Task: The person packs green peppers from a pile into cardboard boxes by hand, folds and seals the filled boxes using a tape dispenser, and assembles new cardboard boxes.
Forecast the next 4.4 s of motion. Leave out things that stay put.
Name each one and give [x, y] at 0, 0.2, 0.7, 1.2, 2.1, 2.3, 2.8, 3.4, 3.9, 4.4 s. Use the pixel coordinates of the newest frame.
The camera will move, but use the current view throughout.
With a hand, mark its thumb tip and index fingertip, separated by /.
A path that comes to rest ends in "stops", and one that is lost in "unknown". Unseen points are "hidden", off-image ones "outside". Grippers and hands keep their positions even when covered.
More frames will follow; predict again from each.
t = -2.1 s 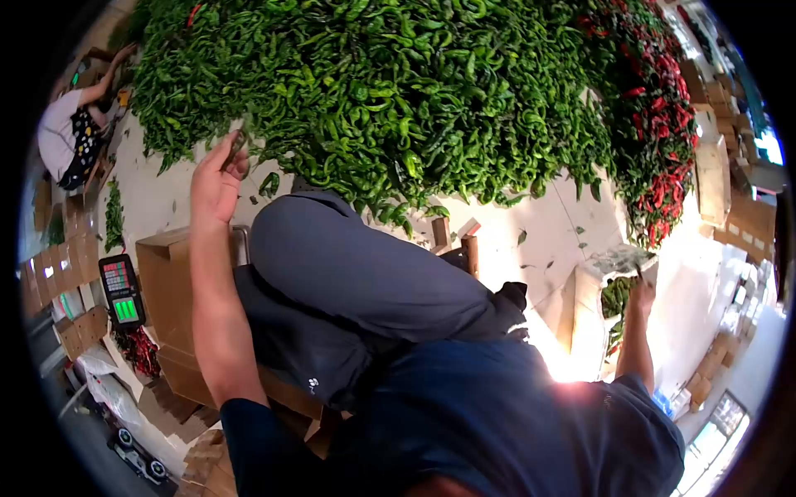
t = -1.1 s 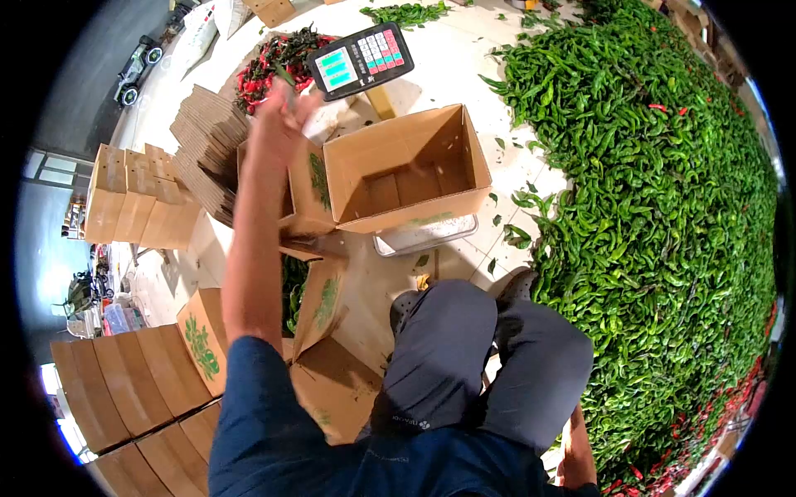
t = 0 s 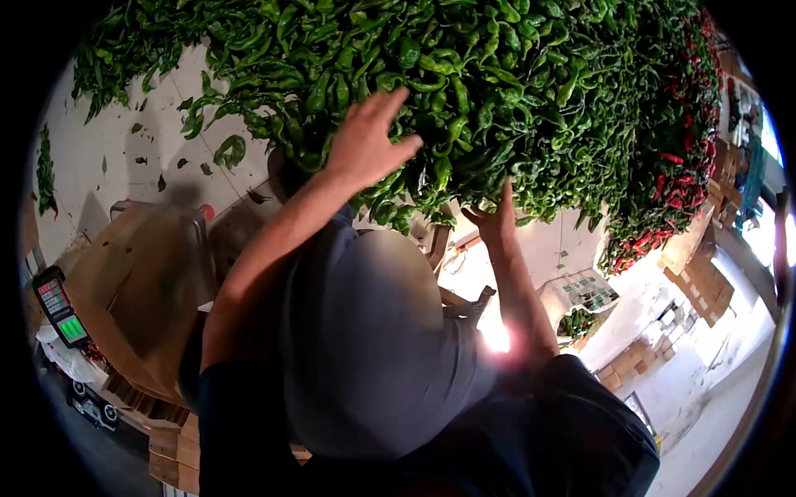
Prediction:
handful of green peppers: [448, 143] [448, 143] [453, 137] [341, 127] hidden hidden hidden hidden hidden hidden
handful of green peppers: hidden hidden hidden hidden hidden hidden [355, 162] [373, 162] [371, 151] [36, 289]
left hand: [417, 143]/[400, 91] [433, 152]/[399, 94] [471, 136]/[447, 104] [323, 133]/[314, 78] [109, 393]/[113, 381] [226, 249]/[207, 218] [274, 140]/[260, 117] [367, 144]/[332, 130] [360, 138]/[358, 130] unknown
right hand: [508, 181]/[495, 179] [506, 179]/[486, 175] [449, 156]/[476, 145] [332, 173]/[385, 89] [77, 220]/[90, 177] [433, 163]/[430, 163] [402, 181]/[415, 191] [396, 158]/[393, 156] [379, 148]/[373, 152] [69, 375]/[52, 307]

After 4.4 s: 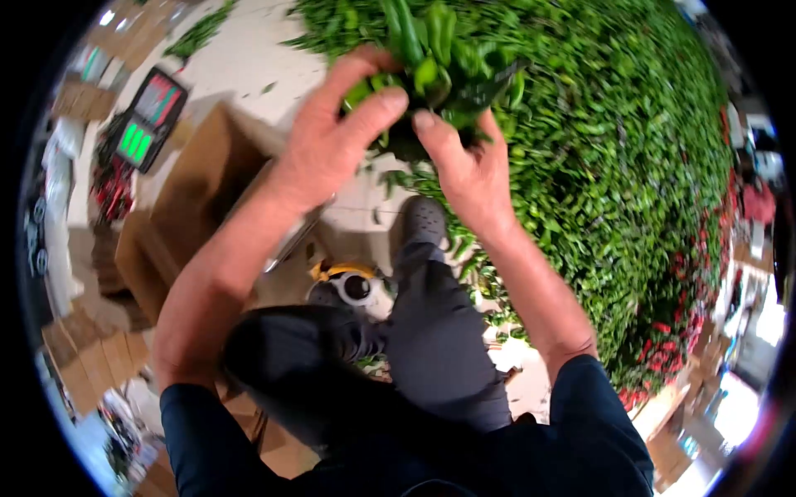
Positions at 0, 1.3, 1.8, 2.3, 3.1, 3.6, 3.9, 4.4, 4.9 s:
handful of green peppers: hidden hidden hidden [496, 187] [499, 190] [496, 199] [491, 206] [447, 91] [178, 201]
left hand: [397, 100]/[393, 69] [160, 200]/[169, 170] [454, 188]/[432, 159] [487, 177]/[459, 164] [493, 206]/[486, 177] [503, 182]/[486, 179] [496, 229]/[495, 203] [445, 182]/[440, 97] [172, 240]/[169, 207]
right hand: [414, 121]/[427, 100] [420, 128]/[442, 99] [527, 238]/[562, 222] [509, 198]/[549, 188] [502, 190]/[508, 194] [502, 223]/[508, 192] [503, 221]/[506, 218] [438, 160]/[479, 96] [194, 199]/[173, 166]

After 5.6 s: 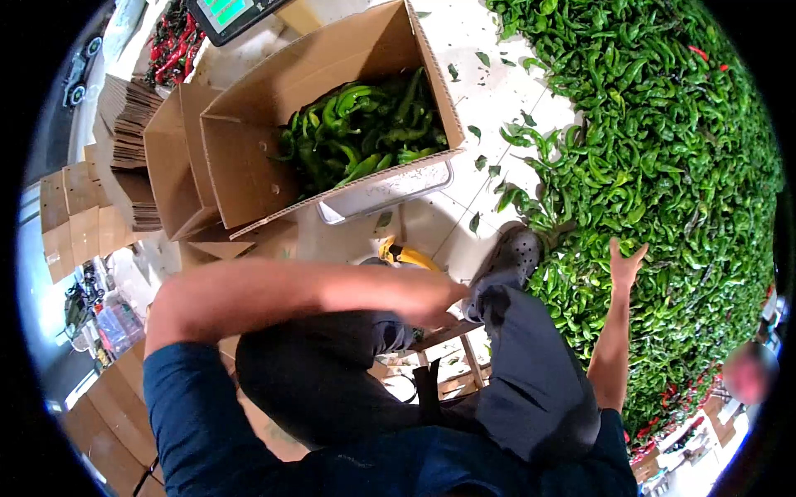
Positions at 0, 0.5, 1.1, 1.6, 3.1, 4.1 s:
left hand: [452, 326]/[466, 298] [558, 247]/[555, 234] [289, 120]/[289, 109] [299, 119]/[303, 108] [408, 326]/[431, 292] [576, 251]/[579, 223]
right hand: [613, 240]/[649, 244] [580, 234]/[622, 223] [577, 234]/[608, 214] [582, 237]/[604, 226] [569, 244]/[613, 218] [566, 252]/[596, 243]

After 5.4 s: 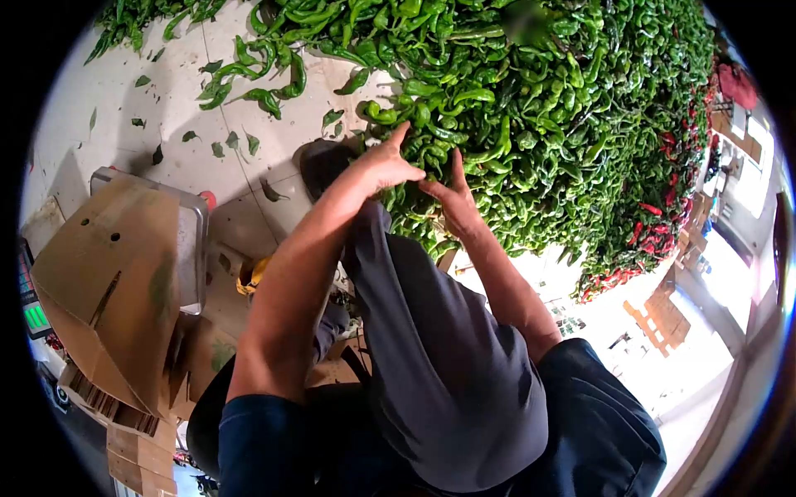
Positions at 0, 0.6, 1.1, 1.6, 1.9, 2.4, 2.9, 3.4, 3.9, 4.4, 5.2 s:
handful of green peppers: [432, 149] [438, 142] hidden [85, 376] [107, 376] hidden hidden hidden hidden hidden hidden
curved green pepper: hidden hidden hidden [78, 388] [88, 376] hidden [413, 414] [542, 369] [575, 352] hidden hidden
left hand: [420, 175]/[403, 123] [420, 191]/[429, 95] unknown
right hand: [424, 186]/[454, 150] [428, 192]/[456, 103] unknown

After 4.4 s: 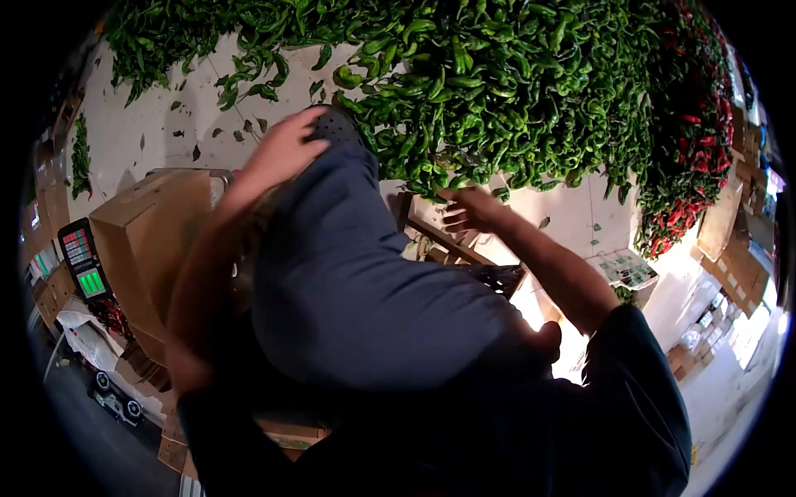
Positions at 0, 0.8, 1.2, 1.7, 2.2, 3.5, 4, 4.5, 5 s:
handful of green peppers: hidden [408, 148] [401, 158] [362, 72] [47, 261] [106, 353] [110, 350] [108, 327] [105, 325]
slim dark green pepper: hidden hidden hidden [384, 43] hidden [36, 255] [54, 275] [74, 283] hidden
left hand: [326, 145]/[324, 110] [418, 125]/[398, 110] [414, 141]/[399, 116] [352, 81]/[354, 55] [58, 289]/[37, 261] [102, 359]/[102, 347] [109, 353]/[107, 343] [113, 333]/[107, 326] [110, 331]/[105, 323]
right hand: [439, 192]/[452, 192] [431, 134]/[411, 144] [415, 142]/[407, 148] [353, 93]/[371, 53] [68, 279]/[39, 227] [49, 255]/[49, 249] [64, 287]/[68, 269] [85, 295]/[85, 286] [81, 271]/[76, 258]

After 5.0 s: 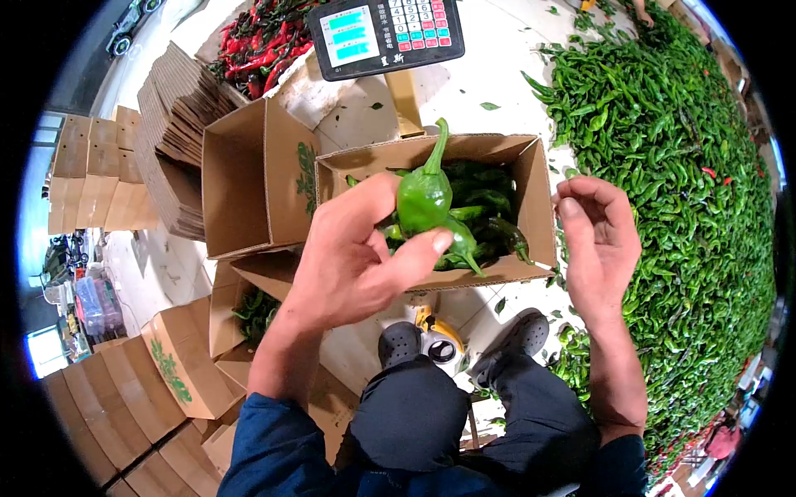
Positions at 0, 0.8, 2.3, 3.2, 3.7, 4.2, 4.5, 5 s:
open cardboard box: [435, 211] [435, 211] [435, 211] [435, 211] [435, 211] [435, 211] [435, 200] [422, 228]
handful of green peppers: [433, 214] [553, 317] hidden hidden hidden hidden hidden hidden
left hand: [433, 243]/[434, 211] [548, 347]/[558, 320] [477, 332]/[472, 325] [483, 338]/[484, 331] [456, 304]/[451, 302] [293, 237]/[276, 201] [333, 210]/[323, 168] [322, 262]/[327, 261]
right hand: [563, 206]/[569, 178] [548, 359]/[551, 334] [564, 400]/[584, 396] [597, 341]/[593, 339] [623, 323]/[629, 323] [527, 217]/[537, 164] [535, 206]/[534, 169] [527, 211]/[532, 219]

